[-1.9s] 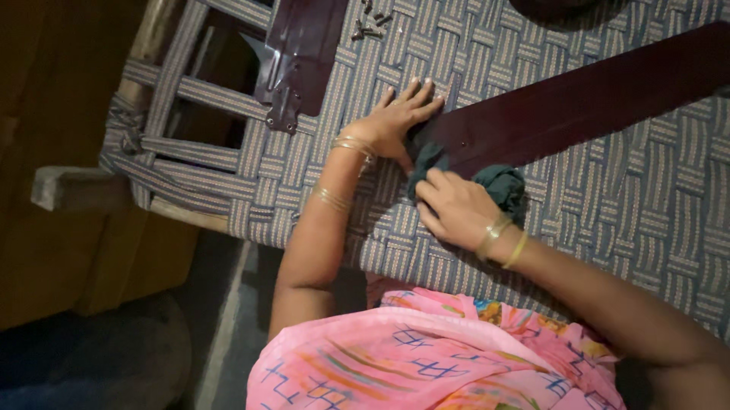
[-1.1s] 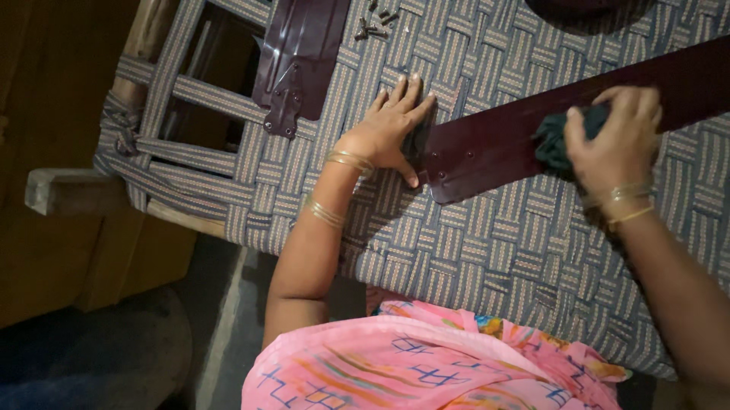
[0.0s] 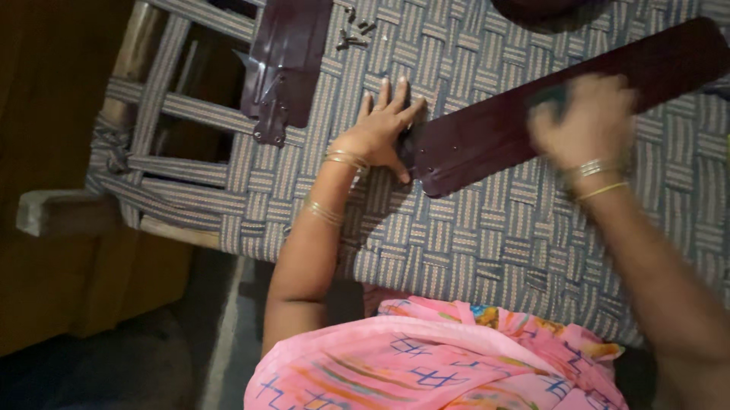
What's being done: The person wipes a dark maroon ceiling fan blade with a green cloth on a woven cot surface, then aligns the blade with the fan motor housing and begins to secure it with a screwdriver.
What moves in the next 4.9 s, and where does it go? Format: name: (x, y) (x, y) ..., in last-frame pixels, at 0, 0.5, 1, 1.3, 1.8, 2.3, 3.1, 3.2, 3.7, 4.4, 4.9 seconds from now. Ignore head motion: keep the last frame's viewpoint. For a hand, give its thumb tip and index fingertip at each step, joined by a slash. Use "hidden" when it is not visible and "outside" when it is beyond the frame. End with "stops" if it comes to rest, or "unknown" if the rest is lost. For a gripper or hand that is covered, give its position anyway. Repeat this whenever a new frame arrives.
dark green cloth: (550, 100) (573, 91) (531, 94) (649, 44) (511, 109) (423, 140) (423, 184) (410, 212) (481, 118) (727, 39) (498, 135)
maroon ceiling fan blade: (559, 112) (571, 105) (578, 112) (581, 109) (585, 103) (586, 100) (588, 98) (591, 99) (589, 98) (591, 97) (604, 90)
left hand: (399, 185)/(421, 98) (403, 185)/(431, 106) (404, 187)/(436, 112) (404, 187)/(435, 114) (403, 188)/(435, 114) (403, 184)/(416, 87) (404, 181)/(421, 88) (405, 182)/(422, 89) (404, 182)/(418, 92) (408, 184)/(424, 93) (473, 203)/(468, 108)
right hand: (546, 113)/(580, 101) (575, 115)/(598, 90) (535, 111)/(550, 90) (635, 59)/(667, 30) (514, 124)/(521, 107) (433, 156)/(441, 136) (440, 203)/(437, 182) (419, 227)/(415, 203) (482, 130)/(503, 122) (723, 56)/outside (520, 155)/(523, 136)

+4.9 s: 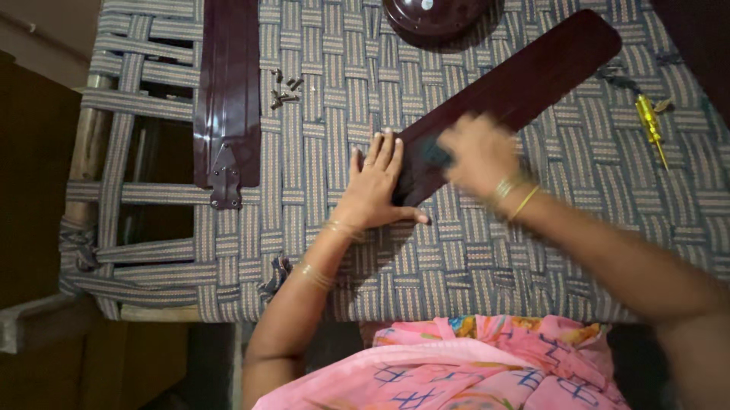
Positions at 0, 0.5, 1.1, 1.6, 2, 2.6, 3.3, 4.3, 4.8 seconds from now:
dark green cloth: (433, 155) (524, 60) (462, 151) (499, 116) (485, 127) (487, 130) outside (728, 274) outside
maroon ceiling fan blade: (502, 105) (480, 115) (471, 119) (330, 77) (199, 106) (207, 92) (180, 123) stops
maroon ceiling fan blade: (698, 46) (698, 46) (698, 46) (698, 46) (698, 46) (698, 46) (698, 46) (698, 46) outside
left hand: (424, 226)/(397, 139) (424, 219)/(394, 137) (408, 166)/(381, 148) (304, 123)/(275, 120) (199, 133)/(171, 146) (205, 138)/(175, 148) (343, 130)/(320, 113) (605, 18)/(600, 1) unknown
right hand: (459, 169)/(456, 151) (533, 80)/(542, 56) (467, 169)/(475, 146) (504, 124)/(518, 111) (484, 131)/(499, 117) (482, 140)/(501, 122) (692, 89)/outside (729, 297)/outside outside

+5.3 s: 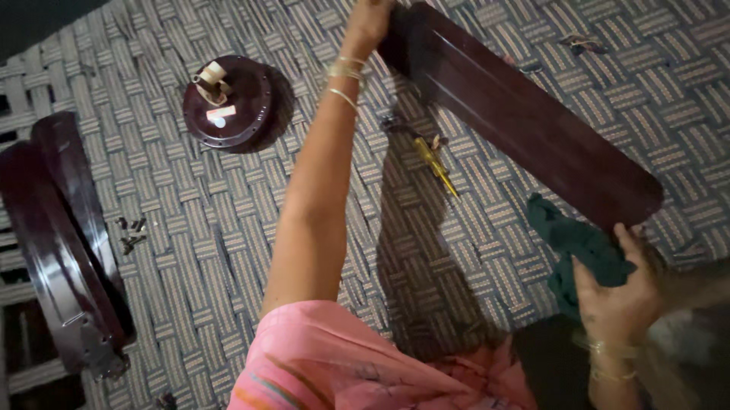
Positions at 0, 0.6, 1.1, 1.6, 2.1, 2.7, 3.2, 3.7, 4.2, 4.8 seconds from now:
dark green cloth: (582, 251) (673, 266) (697, 261) (482, 67) (342, 106) (180, 297) (214, 298) (200, 282) (241, 292) (227, 269)
maroon ceiling fan blade: (525, 114) (535, 119) (518, 118) (302, 154) (250, 202) (243, 216) (232, 228) (244, 219) (223, 215) (230, 211)
left hand: outside (379, 10)/(389, 7) (346, 21)/(354, 32) (173, 241)/(173, 241) (185, 293)/(193, 294) (189, 302)/(201, 306) (187, 300)/(192, 304) (192, 294)/(200, 296) (187, 302)/(190, 305) (189, 300)/(192, 303)
right hand: (580, 258)/(619, 229) (698, 269)/(687, 243) (728, 253)/(705, 238) (487, 49)/(487, 50) (337, 94)/(336, 77) (195, 332)/(175, 315) (182, 331)/(173, 319) (212, 306)/(203, 301) (215, 326)/(200, 317) (237, 300)/(220, 300)

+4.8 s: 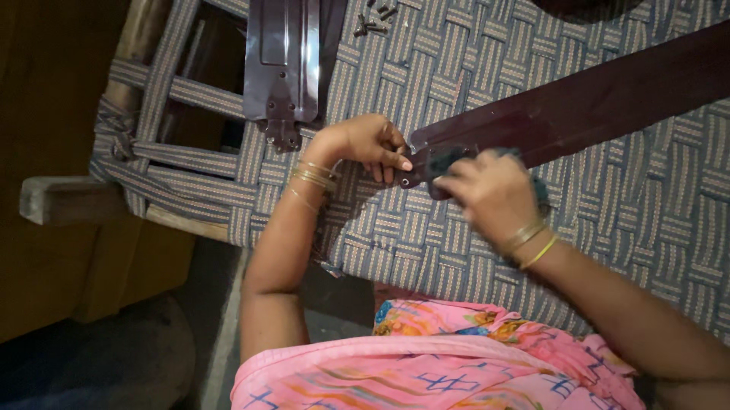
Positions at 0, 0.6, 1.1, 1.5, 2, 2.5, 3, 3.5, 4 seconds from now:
dark green cloth: (479, 162) (502, 130) (473, 125) (464, 117) (578, 112) (599, 101) (461, 151) (633, 40) (596, 43)
maroon ceiling fan blade: (587, 108) (589, 113) (590, 107) (592, 109) (584, 108) (576, 112) (579, 115) stops
right hand: (463, 197)/(447, 187) (461, 170)/(433, 150) (431, 162)/(414, 154) (471, 146)/(446, 142) (521, 129)/(510, 111) (571, 112)/(552, 104) (407, 182)/(407, 161) (641, 54)/(649, 50) (627, 71)/(639, 73)

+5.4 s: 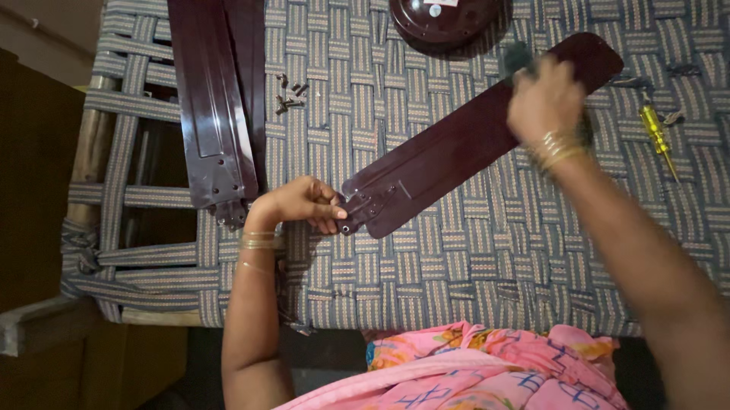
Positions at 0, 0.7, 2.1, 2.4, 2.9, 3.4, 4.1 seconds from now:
dark green cloth: (521, 61) (599, 24) (522, 157) stops
right hand: (524, 94)/(539, 84) (585, 54)/(599, 55) (600, 66)/(606, 49) (596, 67)/(607, 56) (591, 64)/(594, 39) (586, 67)/(584, 41) (586, 65)/(582, 46)

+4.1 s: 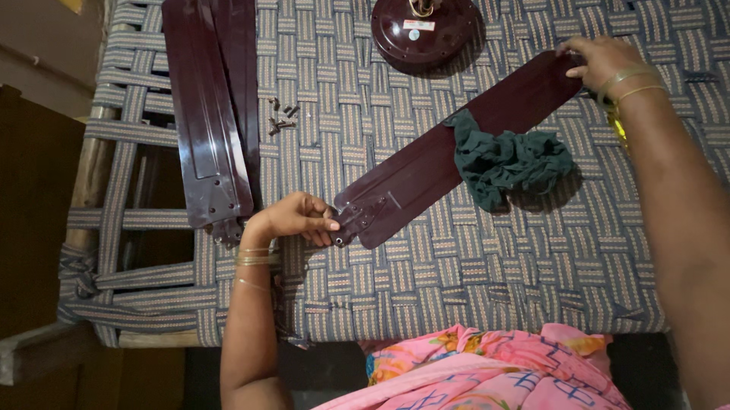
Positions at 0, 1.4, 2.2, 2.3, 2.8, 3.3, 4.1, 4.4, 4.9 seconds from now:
dark green cloth: (509, 163) (421, 171) (391, 202) (386, 176) (617, 84) (518, 112) (565, 104) (569, 102) (553, 115)
right hand: (568, 73)/(563, 56) (391, 208)/(380, 177) (343, 222)/(342, 205) (358, 206)/(341, 184) (563, 74)/(575, 64) (509, 139)/(523, 133) (554, 110)/(558, 108) (563, 107)/(563, 107) (551, 124)/(552, 120)

